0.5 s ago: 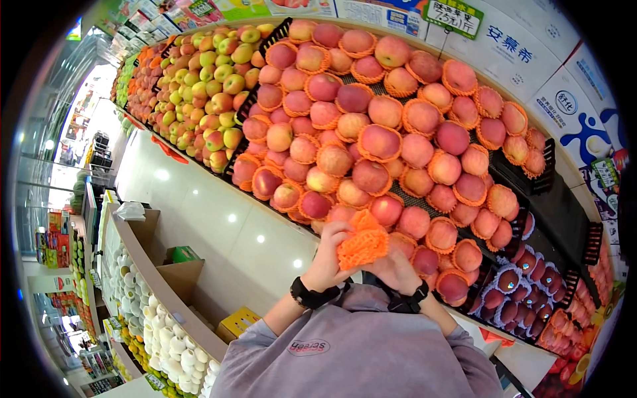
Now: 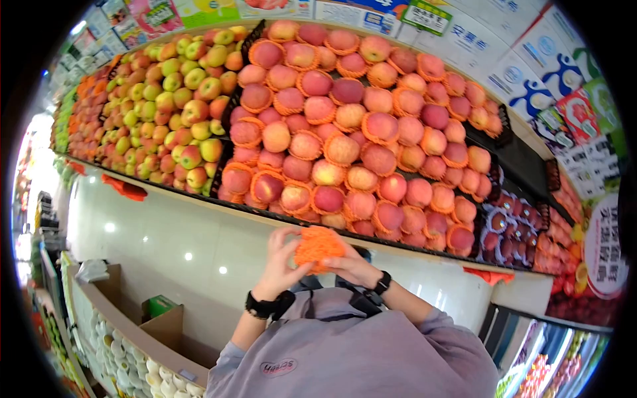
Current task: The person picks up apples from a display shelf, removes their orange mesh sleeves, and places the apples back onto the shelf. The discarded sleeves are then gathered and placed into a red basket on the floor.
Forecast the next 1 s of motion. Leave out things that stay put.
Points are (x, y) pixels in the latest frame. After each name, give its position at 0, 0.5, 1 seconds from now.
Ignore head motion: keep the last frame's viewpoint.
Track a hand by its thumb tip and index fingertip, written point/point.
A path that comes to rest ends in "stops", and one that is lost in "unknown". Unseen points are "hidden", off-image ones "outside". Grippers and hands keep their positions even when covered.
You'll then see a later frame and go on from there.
bunch of orange mesh sleeves: (318, 249) (314, 286) (316, 272)
left hand: (311, 265)/(305, 244) (287, 303)/(266, 294) (294, 338)/(290, 336)
right hand: (324, 260)/(315, 232) (312, 285)/(307, 275) (312, 267)/(311, 262)

